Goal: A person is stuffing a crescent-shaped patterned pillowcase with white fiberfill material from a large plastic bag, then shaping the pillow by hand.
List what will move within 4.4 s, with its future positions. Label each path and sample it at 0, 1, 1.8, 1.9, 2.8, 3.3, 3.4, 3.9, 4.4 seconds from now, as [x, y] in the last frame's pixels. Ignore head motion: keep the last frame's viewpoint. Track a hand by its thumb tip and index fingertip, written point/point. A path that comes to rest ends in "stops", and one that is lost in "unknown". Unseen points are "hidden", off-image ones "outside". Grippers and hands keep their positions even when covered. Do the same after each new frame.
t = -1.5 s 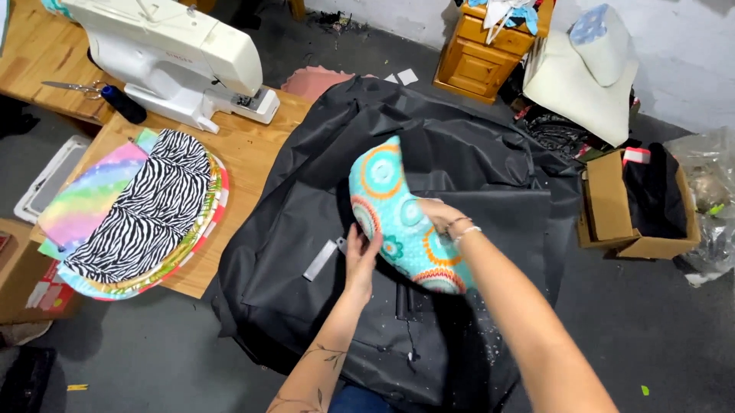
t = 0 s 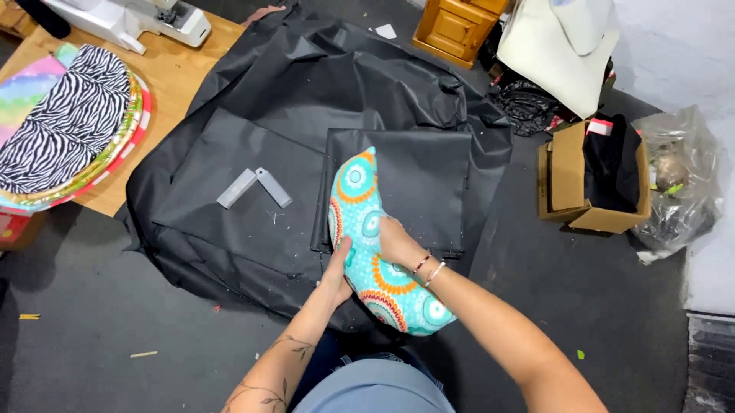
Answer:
turquoise patterned crescent pillow: [366, 258] [375, 266] [380, 263] [380, 264] [382, 259] [385, 257] [389, 258] [385, 258] [374, 248]
left hand: [350, 233]/[361, 236] [363, 283]/[380, 254] [366, 276]/[373, 241] [367, 276]/[377, 240] [382, 262]/[377, 245] [387, 252]/[384, 242] [389, 254]/[386, 243] [397, 248]/[396, 243] [381, 226]/[378, 224]
right hand: [356, 246]/[363, 215] [380, 263]/[368, 256] [379, 247]/[371, 232] [379, 248]/[373, 233] [393, 245]/[391, 244] [421, 252]/[414, 238] [422, 253]/[417, 240] [395, 259]/[407, 250] [408, 253]/[452, 210]

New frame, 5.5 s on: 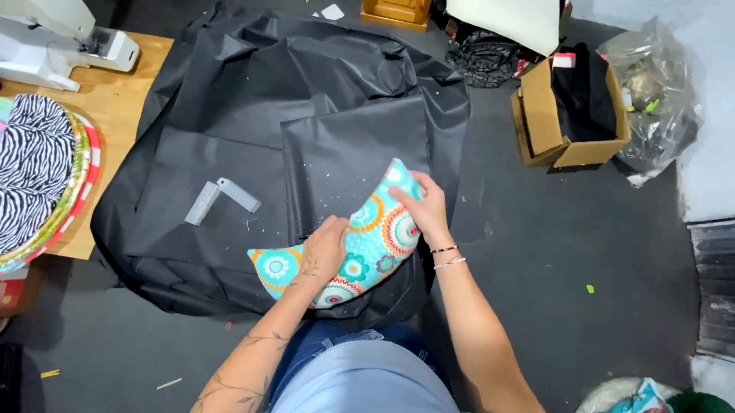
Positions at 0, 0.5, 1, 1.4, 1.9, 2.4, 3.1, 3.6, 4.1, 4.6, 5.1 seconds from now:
turquoise patterned crescent pillow: [358, 255] [355, 211] [323, 189] [312, 174] [313, 169] [307, 172] [332, 225] [334, 222] [345, 224] [352, 228] [346, 223]
left hand: [344, 230]/[346, 235] [330, 200]/[329, 199] [300, 190]/[305, 184] [291, 185]/[299, 177] [287, 178]/[297, 177] [293, 195]/[292, 191] [333, 228]/[331, 237] [399, 242]/[362, 233] [404, 233]/[366, 228] [426, 221]/[391, 227] [401, 219]/[375, 224]
right hand: [385, 194]/[405, 178] [370, 194]/[384, 179] [349, 220]/[375, 186] [337, 234]/[363, 205] [340, 278]/[348, 238] [358, 253]/[360, 239] [405, 251]/[408, 219] [401, 255]/[405, 216] [396, 256]/[410, 211] [398, 252]/[414, 209] [396, 248]/[413, 212]

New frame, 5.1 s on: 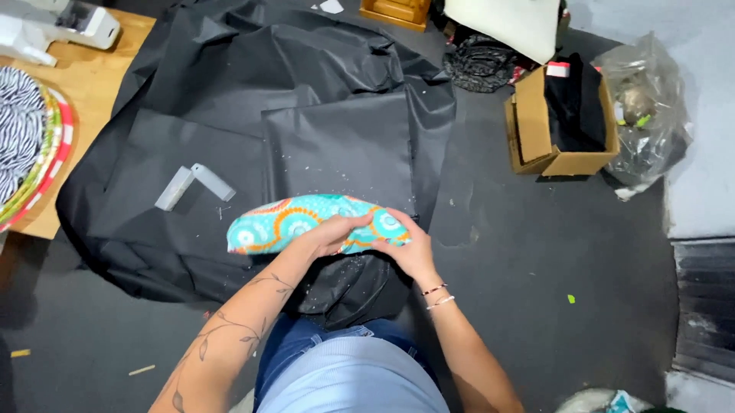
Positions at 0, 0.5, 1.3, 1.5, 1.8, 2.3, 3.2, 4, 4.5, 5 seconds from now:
turquoise patterned crescent pillow: [318, 218] [309, 203] [315, 209] [313, 208] [305, 202] [320, 203] [309, 199] [323, 225] [325, 251] [340, 264]
left hand: [374, 217]/[351, 221] [350, 230]/[342, 212] [338, 246]/[333, 242] [327, 253]/[332, 240] [327, 248]/[334, 213] [327, 226]/[319, 208] [322, 204]/[313, 201] [324, 220]/[322, 218] [326, 243]/[323, 241] [332, 246]/[329, 249]
right hand: [367, 246]/[387, 210] [366, 234]/[386, 206] [367, 232]/[388, 206] [367, 232]/[389, 206] [371, 225]/[375, 205] [332, 232]/[342, 214] [324, 206]/[330, 186] [353, 253]/[330, 216] [353, 237]/[349, 233] [352, 247]/[333, 241]

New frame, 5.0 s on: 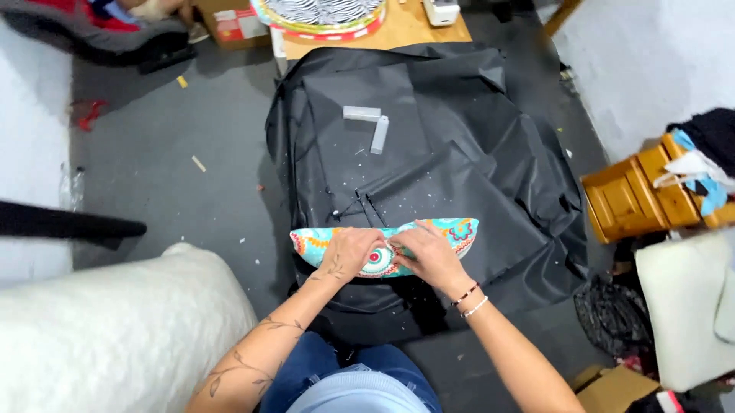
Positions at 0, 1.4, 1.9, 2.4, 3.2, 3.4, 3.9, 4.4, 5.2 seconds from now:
turquoise patterned crescent pillow: [382, 250] [347, 244] stops
left hand: [384, 243]/[379, 242] [204, 378]/[211, 374] outside outside unknown
right hand: [392, 261]/[389, 241] [201, 301]/[190, 283] unknown

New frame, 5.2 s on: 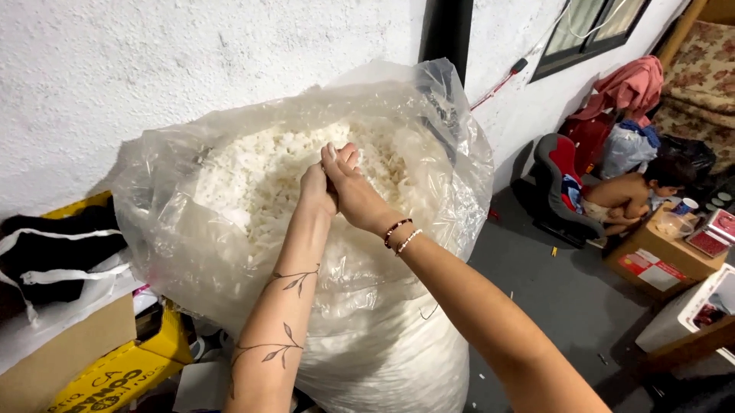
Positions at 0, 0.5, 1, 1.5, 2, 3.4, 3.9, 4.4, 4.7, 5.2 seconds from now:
handful of white fiberfill: [331, 163] [339, 186] [518, 254] outside outside hidden hidden hidden hidden hidden
left hand: [320, 154]/[347, 150] [314, 150]/[339, 162] [508, 200]/[497, 172] outside outside outside outside outside outside outside
right hand: [341, 192]/[324, 151] [354, 197]/[335, 194] [521, 256]/[520, 240] outside outside outside outside outside outside outside

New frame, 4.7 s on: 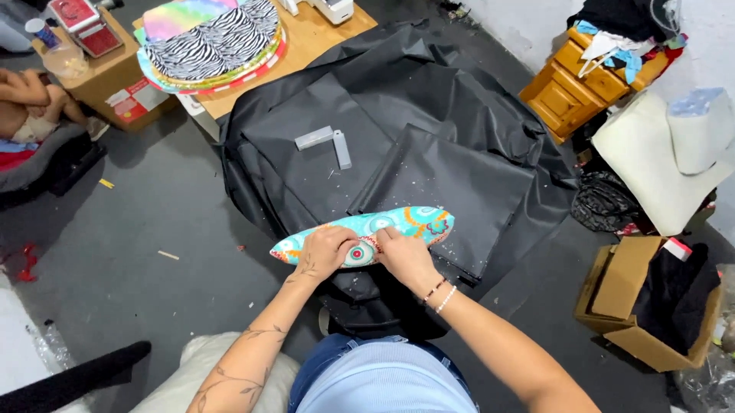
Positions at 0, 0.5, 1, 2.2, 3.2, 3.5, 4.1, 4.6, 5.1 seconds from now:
turquoise patterned crescent pillow: [362, 239] [366, 246] [371, 249] [380, 247] stops
left hand: [356, 241]/[358, 241] [360, 247]/[362, 246] [361, 248]/[364, 243] [392, 236]/[397, 223] [395, 249]/[393, 248] stops
right hand: [381, 259]/[380, 241] [381, 259]/[382, 244] [396, 252]/[397, 232] [396, 235]/[399, 233] [397, 238]/[399, 238] [407, 240]/[405, 233] [411, 246]/[412, 233] [409, 247]/[404, 241] [408, 247]/[408, 233]

